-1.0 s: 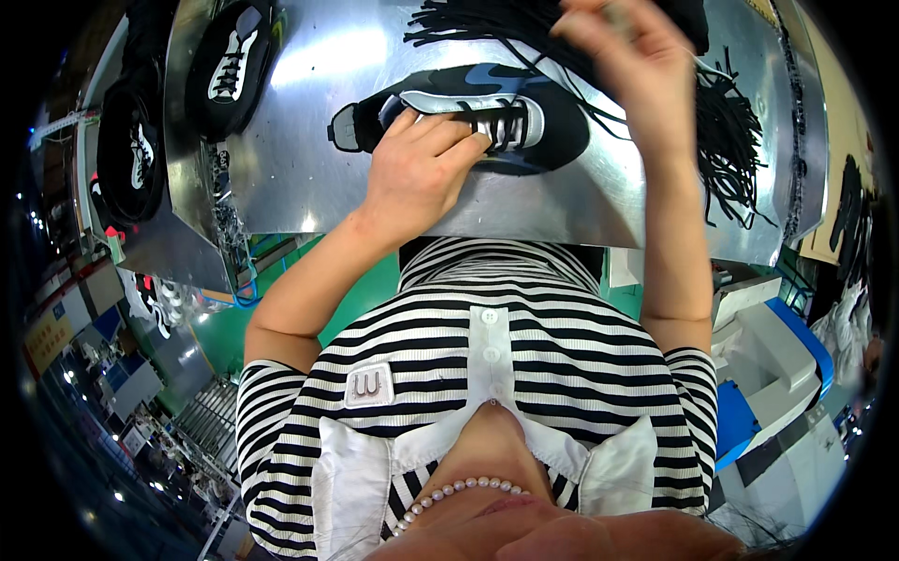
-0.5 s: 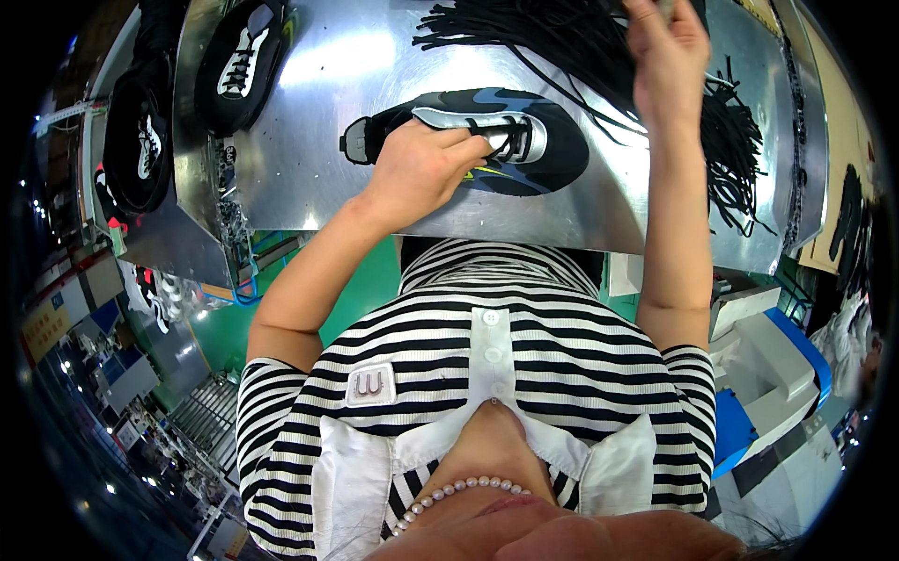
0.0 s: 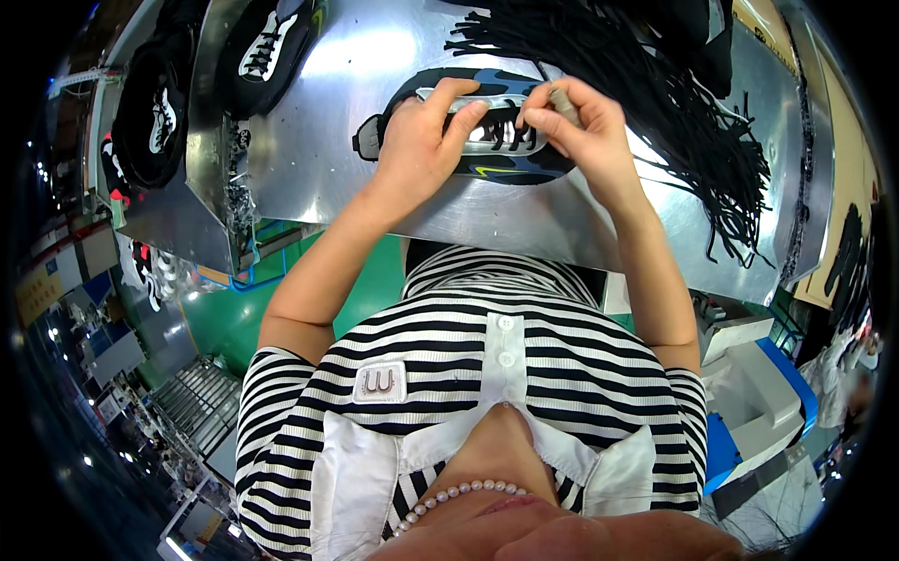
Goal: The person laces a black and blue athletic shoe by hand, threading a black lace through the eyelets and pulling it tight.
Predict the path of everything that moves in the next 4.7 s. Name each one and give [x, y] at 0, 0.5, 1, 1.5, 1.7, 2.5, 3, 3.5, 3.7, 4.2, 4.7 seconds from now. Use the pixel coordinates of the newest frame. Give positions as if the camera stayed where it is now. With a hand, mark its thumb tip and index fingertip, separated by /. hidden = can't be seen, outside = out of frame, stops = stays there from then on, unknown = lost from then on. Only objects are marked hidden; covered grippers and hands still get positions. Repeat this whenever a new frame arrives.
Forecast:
black and blue shoe upper: [478, 126] [476, 134] [485, 130] [497, 141] [484, 128] [492, 137] [512, 110] [503, 121] [495, 123] [496, 119] [502, 115]
black shoelace: [506, 129] [513, 146] [517, 142] [504, 147] [508, 127] [509, 139] [522, 117] [523, 126] [516, 115] [524, 115] [526, 119]
small lacing awl: [562, 104] [532, 100] [558, 140] [563, 124] [565, 118] [527, 136] [533, 153] [539, 169] [553, 137] [553, 166] hidden
left hand: [480, 107]/[473, 94] [500, 131]/[492, 110] [496, 130]/[491, 103] [492, 131]/[503, 91] [480, 117]/[472, 68] [501, 115]/[509, 101] [500, 72]/[500, 61] [483, 146]/[486, 105] [488, 145]/[485, 130] [502, 147]/[496, 122] [510, 174]/[520, 144]
right hand: [529, 112]/[528, 110] [507, 117]/[509, 107] [529, 135]/[537, 126] [515, 137]/[515, 87] [543, 121]/[547, 101] [526, 135]/[513, 122] [504, 183]/[494, 168] [503, 171]/[510, 174] [513, 132]/[515, 142] [532, 162]/[540, 160] [518, 155]/[522, 160]

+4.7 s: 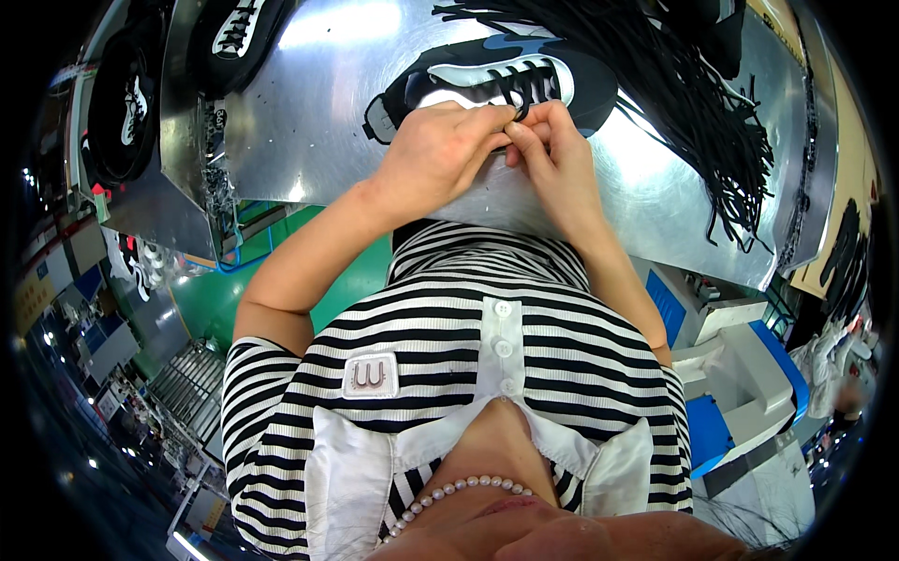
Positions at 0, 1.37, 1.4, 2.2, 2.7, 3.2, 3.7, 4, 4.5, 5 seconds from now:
black and blue shoe upper: [494, 84] [505, 107] [505, 107] [368, 137] [195, 144] outside outside stops
black and blue shoe upper: hidden hidden hidden outside outside outside outside outside [410, 126] [401, 146]
black shoelace: [521, 88] [519, 99] [519, 98] [395, 96] [268, 124] [241, 3] outside stops
small lacing awl: hidden [558, 81] [560, 82] [588, 39] [461, 74] [560, 51] [593, 43] [616, 33] [558, 63] [495, 101]
left hand: [503, 147]/[514, 116] [497, 75]/[483, 84] [496, 75]/[482, 84] [324, 126]/[353, 59] [237, 90]/[256, 67] outside outside outside [426, 111]/[417, 83] [444, 75]/[443, 128]
right hand: [511, 127]/[515, 132] [531, 88]/[535, 83] [532, 89]/[536, 85] [532, 40]/[547, 42] [420, 80]/[432, 76] [543, 49]/[560, 37] [574, 35]/[584, 29] [599, 36]/[604, 21] unknown

